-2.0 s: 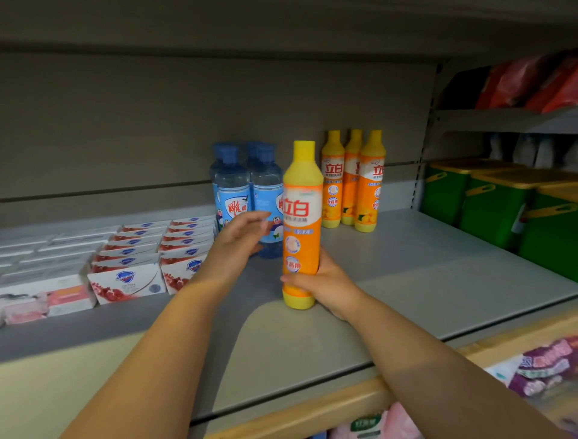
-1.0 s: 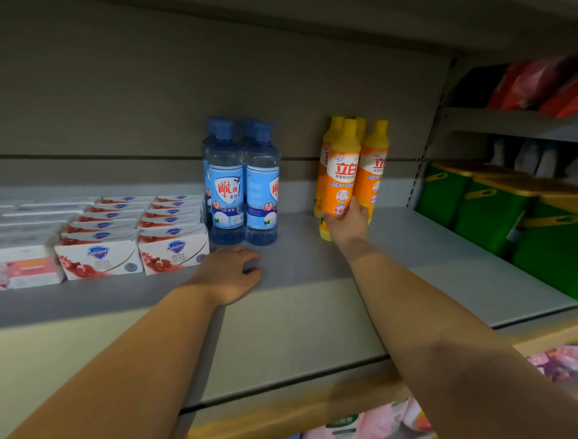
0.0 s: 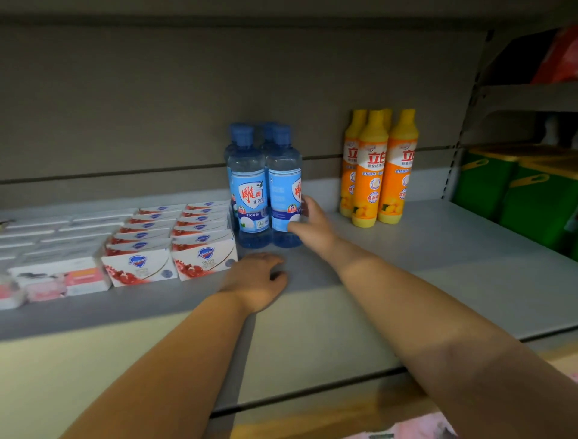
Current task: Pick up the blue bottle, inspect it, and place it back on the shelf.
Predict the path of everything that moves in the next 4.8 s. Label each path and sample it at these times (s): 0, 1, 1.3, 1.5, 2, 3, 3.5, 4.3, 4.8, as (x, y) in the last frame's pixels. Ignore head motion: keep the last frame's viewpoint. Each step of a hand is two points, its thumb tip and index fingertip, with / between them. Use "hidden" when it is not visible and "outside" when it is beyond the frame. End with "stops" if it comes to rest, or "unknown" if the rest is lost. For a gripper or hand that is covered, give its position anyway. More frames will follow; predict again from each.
blue dish soap bottle: (284, 187) (233, 227) (233, 220) (241, 225) (240, 224) (198, 232) (239, 222) (205, 230) (231, 224)
left hand: (282, 269)/(284, 253) (224, 216)/(224, 206) (207, 205)/(216, 200) (217, 211)/(224, 201) (183, 188)/(223, 205) (144, 191)/(149, 194) (187, 205)/(201, 202) (153, 195)/(162, 191) (194, 201)/(203, 189)
right hand: (284, 225)/(295, 199) (268, 260)/(281, 219) (267, 246)/(307, 197) (303, 212)/(290, 227) (300, 226)/(303, 196) (257, 229)/(274, 200) (271, 219)/(310, 184) (248, 267)/(263, 224) (259, 240)/(269, 211)

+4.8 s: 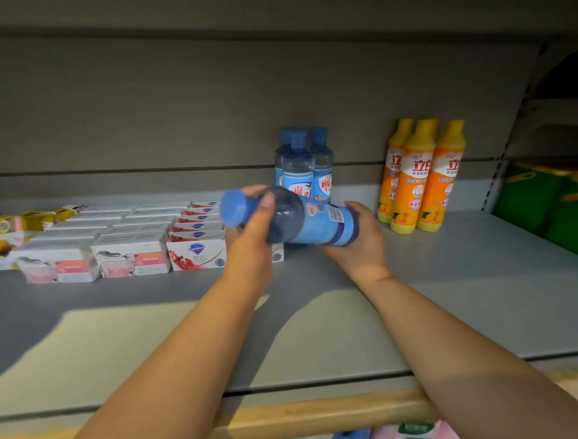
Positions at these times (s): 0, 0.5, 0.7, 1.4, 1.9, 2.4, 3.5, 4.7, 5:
blue dish soap bottle: (294, 218) (272, 221) (279, 239) (280, 220) (324, 205) (370, 194) (370, 175) stops
blue dish soap bottle: (321, 177) (321, 177) (321, 177) (321, 177) (321, 177) (321, 177) (321, 177) (339, 212) (293, 227)
left hand: (275, 194)/(274, 185) (249, 200)/(251, 191) (259, 209)/(272, 200) (273, 193)/(266, 187) (295, 235)/(304, 231) (312, 279)/(321, 264) (313, 276)/(321, 261) (322, 242)/(290, 192) (289, 208)/(276, 196)
right hand: (311, 236)/(325, 209) (315, 241)/(323, 205) (329, 283)/(311, 252) (291, 260)/(309, 217) (310, 250)/(331, 224) (345, 227)/(376, 211) (358, 209)/(385, 195) (323, 257)/(343, 236) (307, 271)/(325, 233)

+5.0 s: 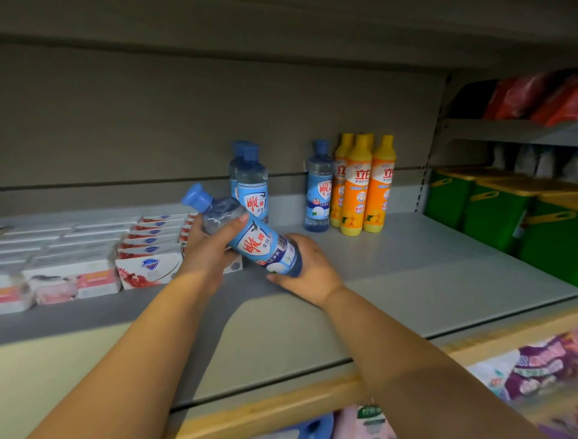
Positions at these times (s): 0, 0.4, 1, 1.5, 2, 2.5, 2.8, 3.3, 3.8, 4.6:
blue dish soap bottle: (249, 235) (250, 224) (254, 232) (256, 234) (250, 228) (245, 228) (243, 228) (251, 222) (201, 206) (283, 255)
left hand: (245, 217)/(232, 206) (224, 205)/(234, 205) (212, 196)/(237, 218) (233, 216)/(234, 202) (212, 200)/(226, 208) (206, 195)/(214, 200) (202, 190)/(219, 205) (203, 197)/(223, 200) (147, 198)/(178, 190) (294, 290)/(297, 229)
right hand: (266, 276)/(281, 239) (287, 233)/(301, 218) (288, 254)/(307, 221) (310, 223)/(302, 228) (288, 253)/(307, 216) (277, 263)/(301, 224) (276, 260)/(301, 222) (275, 240)/(315, 198) (215, 224)/(246, 166) (276, 228)/(271, 215)

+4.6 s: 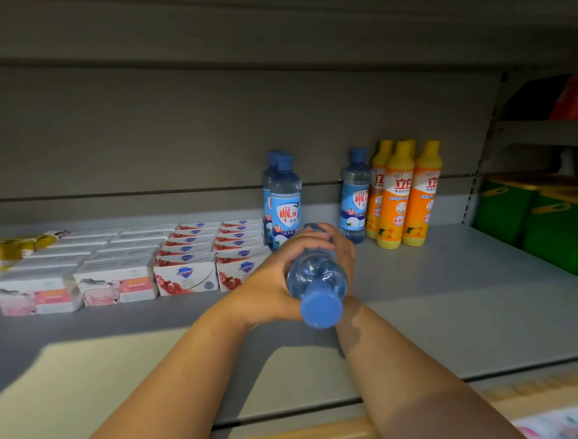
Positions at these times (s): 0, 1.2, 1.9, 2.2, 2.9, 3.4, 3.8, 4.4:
blue dish soap bottle: (317, 272) (231, 238) (273, 243) (329, 228) (370, 205) stops
blue dish soap bottle: (285, 207) (285, 207) (285, 207) (285, 207) (285, 207) (285, 207) (285, 207) (317, 227)
left hand: (328, 311)/(332, 245) (213, 204)/(203, 202) (243, 210)/(251, 202) (281, 276)/(289, 272) (290, 297)/(291, 289) (289, 295)/(289, 293) (292, 297)/(290, 289) (286, 291)/(294, 270)
right hand: (308, 240)/(304, 227) (240, 281)/(267, 240) (253, 279)/(274, 248) (303, 251)/(332, 231) (350, 233)/(377, 221) (349, 224)/(379, 214) (276, 245)/(309, 218) (299, 267)/(316, 251)

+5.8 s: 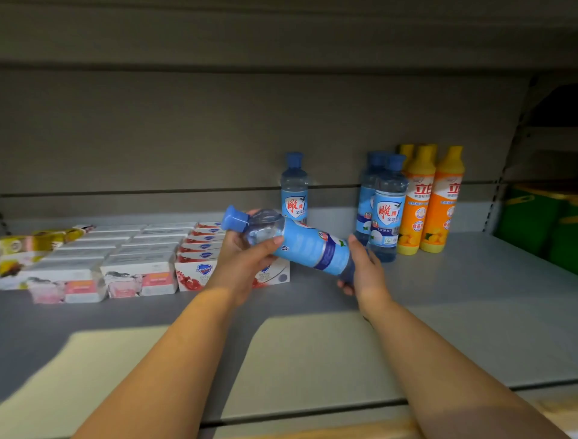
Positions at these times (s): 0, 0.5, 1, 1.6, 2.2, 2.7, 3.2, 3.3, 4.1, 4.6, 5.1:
blue dish soap bottle: (296, 243) (289, 239) (285, 230) (295, 231) (279, 233) (288, 233) (288, 230) (291, 227) (262, 241) (319, 259) (270, 232)
left hand: (288, 245)/(267, 215) (264, 220)/(255, 218) (264, 222)/(255, 217) (276, 231)/(259, 216) (250, 206)/(241, 209) (281, 237)/(258, 207) (267, 223)/(245, 204) (277, 232)/(255, 194) (217, 212)/(245, 211) (341, 299)/(325, 222) (247, 204)/(251, 201)
right hand: (348, 235)/(341, 247) (322, 252)/(344, 228) (317, 259)/(344, 223) (346, 239)/(335, 250) (308, 262)/(347, 214) (335, 243)/(338, 242) (326, 245)/(332, 241) (338, 236)/(327, 251) (284, 279)/(313, 217) (300, 285)/(302, 257) (290, 279)/(298, 255)

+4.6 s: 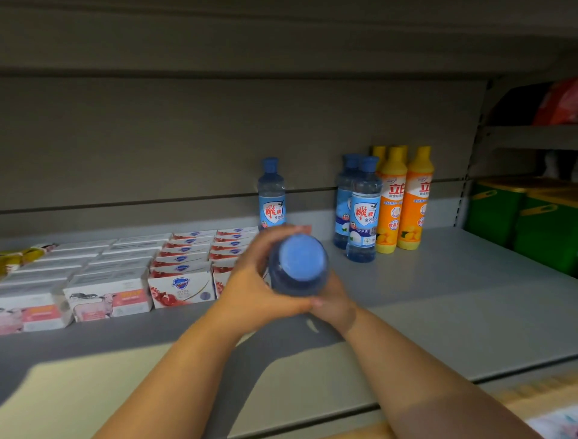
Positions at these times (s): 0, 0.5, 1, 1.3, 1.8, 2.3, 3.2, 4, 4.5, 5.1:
blue dish soap bottle: (298, 266) (247, 241) (240, 256) (258, 265) (306, 233) (318, 208) (322, 203) stops
blue dish soap bottle: (272, 203) (272, 203) (272, 203) (272, 203) (272, 203) (272, 203) (272, 203) (304, 223) (243, 258) (253, 248)
left hand: (322, 305)/(303, 228) (222, 213)/(227, 209) (228, 243)/(227, 213) (262, 247)/(251, 212) (264, 300)/(272, 305) (271, 305)/(277, 298) (271, 304)/(279, 292) (271, 306)/(272, 307) (238, 250)/(228, 226) (225, 243)/(217, 216)
right hand: (282, 292)/(283, 264) (271, 287)/(279, 262) (255, 303)/(260, 265) (258, 314)/(263, 275) (287, 269)/(307, 249) (306, 234)/(325, 223) (275, 240)/(296, 221) (292, 261)/(303, 243) (272, 286)/(282, 244) (298, 238)/(297, 254)

